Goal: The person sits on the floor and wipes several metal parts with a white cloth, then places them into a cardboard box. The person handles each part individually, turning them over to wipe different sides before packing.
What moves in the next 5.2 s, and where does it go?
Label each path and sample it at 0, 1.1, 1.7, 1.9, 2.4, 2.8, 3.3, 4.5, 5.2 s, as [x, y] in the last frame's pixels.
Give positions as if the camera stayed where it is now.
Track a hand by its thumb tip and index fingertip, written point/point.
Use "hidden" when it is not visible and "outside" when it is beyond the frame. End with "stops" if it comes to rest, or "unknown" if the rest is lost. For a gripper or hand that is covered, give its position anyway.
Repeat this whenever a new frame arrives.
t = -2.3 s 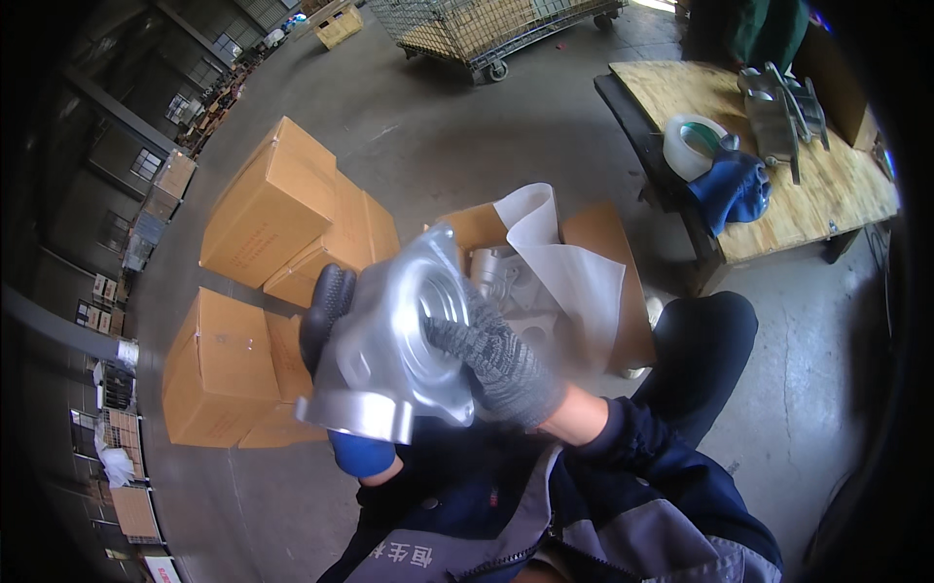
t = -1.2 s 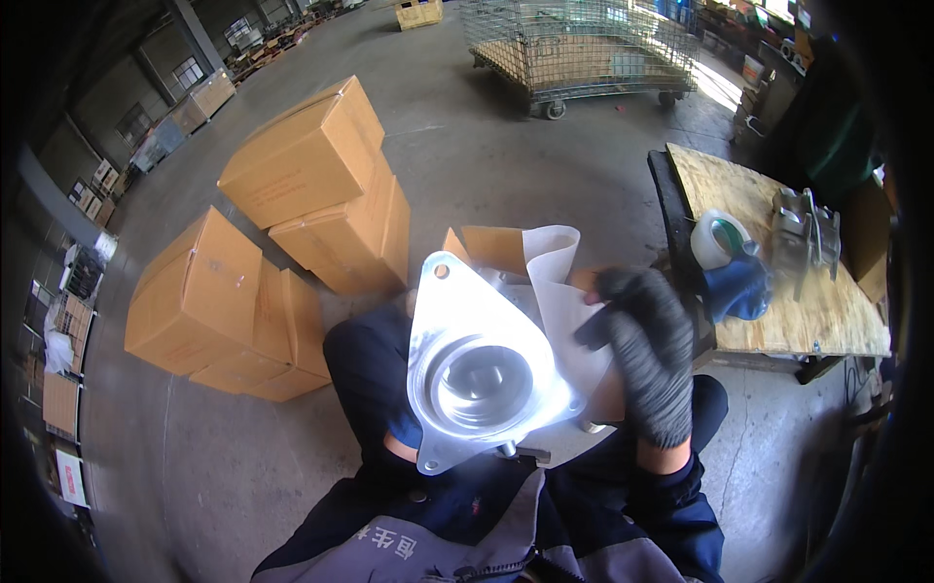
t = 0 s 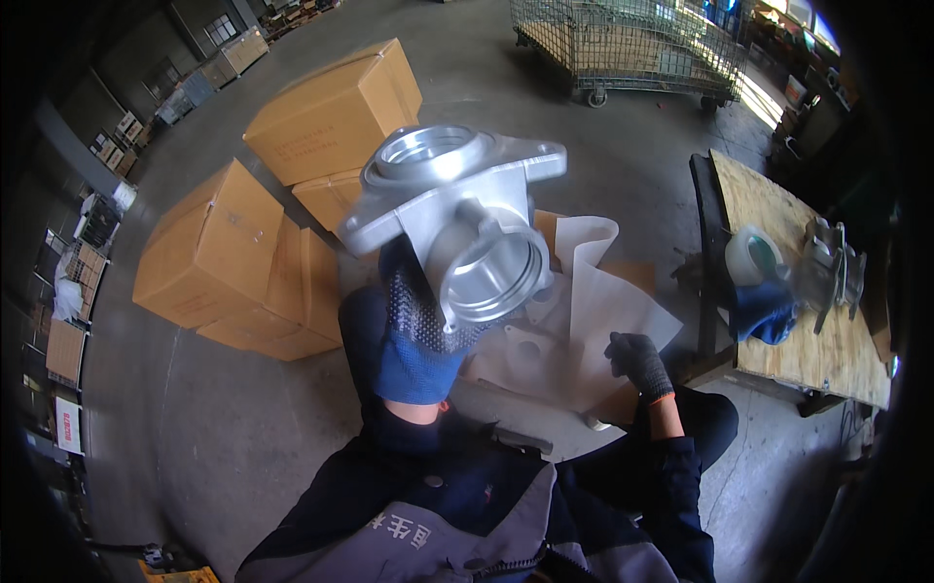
aluminium housing with triangular flange: [460, 219] [486, 237] [531, 328] [532, 339] [505, 335] [501, 328] stops
aluminium housing with triangular flange: [820, 268] [820, 268] [820, 268] [820, 268] [820, 268] [820, 268] [824, 270] [535, 257] [403, 256]
white foam wrapping sheet: [606, 313] [624, 312] [628, 322] [630, 322] [629, 320] [620, 325] [615, 334] [615, 334] [607, 320]
left hand: [459, 273]/[439, 225] [455, 222]/[471, 214] [520, 343]/[505, 317] [507, 356]/[524, 333] [487, 359]/[498, 357] [487, 349]/[498, 318] [496, 310]/[493, 272] [514, 297]/[523, 252] [377, 236]/[425, 198]
right hand: [610, 332]/[607, 357] [614, 352]/[620, 348] [596, 371]/[609, 370] [585, 368]/[599, 370] [574, 366]/[586, 364] [562, 368]/[570, 367] [814, 289]/[839, 275] [680, 255]/[664, 245] [635, 315]/[639, 333]

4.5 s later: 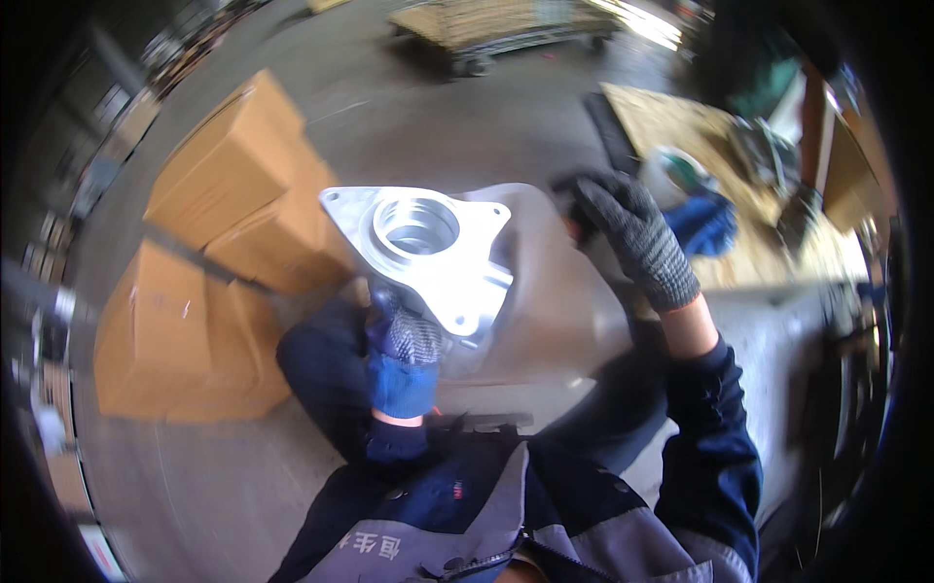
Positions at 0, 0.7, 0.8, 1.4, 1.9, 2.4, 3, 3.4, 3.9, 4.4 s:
aluminium housing with triangular flange: [426, 255] [302, 298] [309, 299] [313, 294] [393, 314] [420, 351] [434, 346] [436, 333] [494, 380] [513, 398]
white foam wrapping sheet: [547, 291] [538, 283] [538, 285] [529, 284] [536, 275] [531, 276] [539, 273] [540, 274] [556, 260] [556, 260]
left hand: [409, 306]/[409, 256] [270, 289]/[299, 238] [288, 285]/[308, 238] [287, 290]/[322, 243] [372, 335]/[372, 305] [386, 348]/[381, 319] [404, 347]/[398, 320] [416, 346]/[411, 319] [462, 373]/[463, 347] [476, 383]/[481, 359]
right hand: [575, 204]/[557, 198] [563, 270]/[573, 285] [563, 271]/[573, 285] [564, 278]/[573, 290] [560, 281]/[571, 296] [560, 285]/[570, 294] [562, 286]/[575, 294] [566, 288]/[565, 287] [494, 339]/[490, 279] [523, 335]/[520, 312]

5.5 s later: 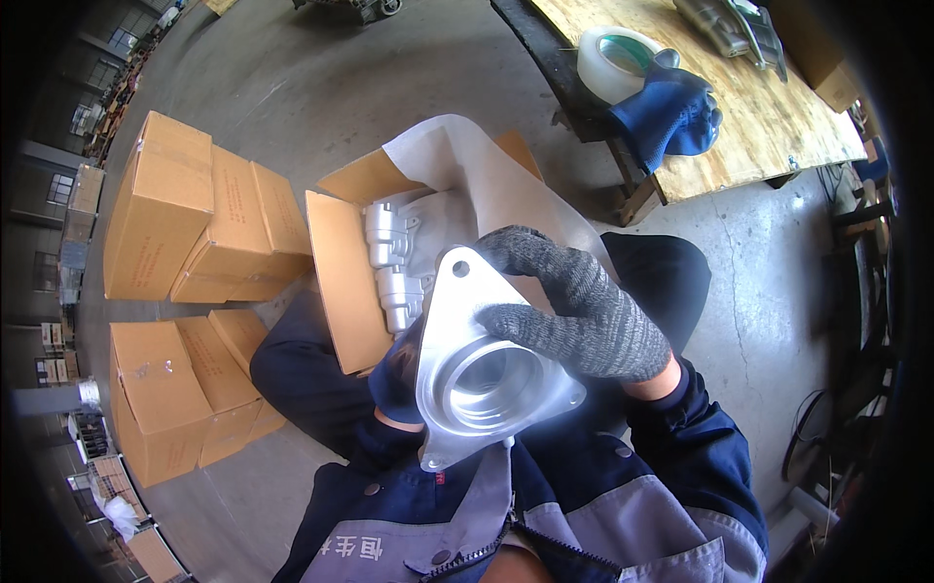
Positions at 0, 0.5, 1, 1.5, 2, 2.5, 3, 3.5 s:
aluminium housing with triangular flange: [489, 364] [493, 364] [492, 362] [487, 354] [479, 318] [470, 298] [722, 219] [809, 109]
left hand: [445, 353]/[448, 329] [451, 353]/[461, 327] [452, 355]/[459, 324] [444, 342]/[446, 308] [469, 340]/[461, 294] [512, 310]/[500, 258] [548, 189]/[499, 122] [387, 219]/[361, 196]
right hand: [487, 322]/[469, 270] [472, 289]/[483, 188] [506, 269]/[502, 184] [527, 271]/[521, 222] [558, 288]/[542, 287] [530, 315]/[526, 264] [770, 220]/[750, 201] [823, 99]/[823, 109]

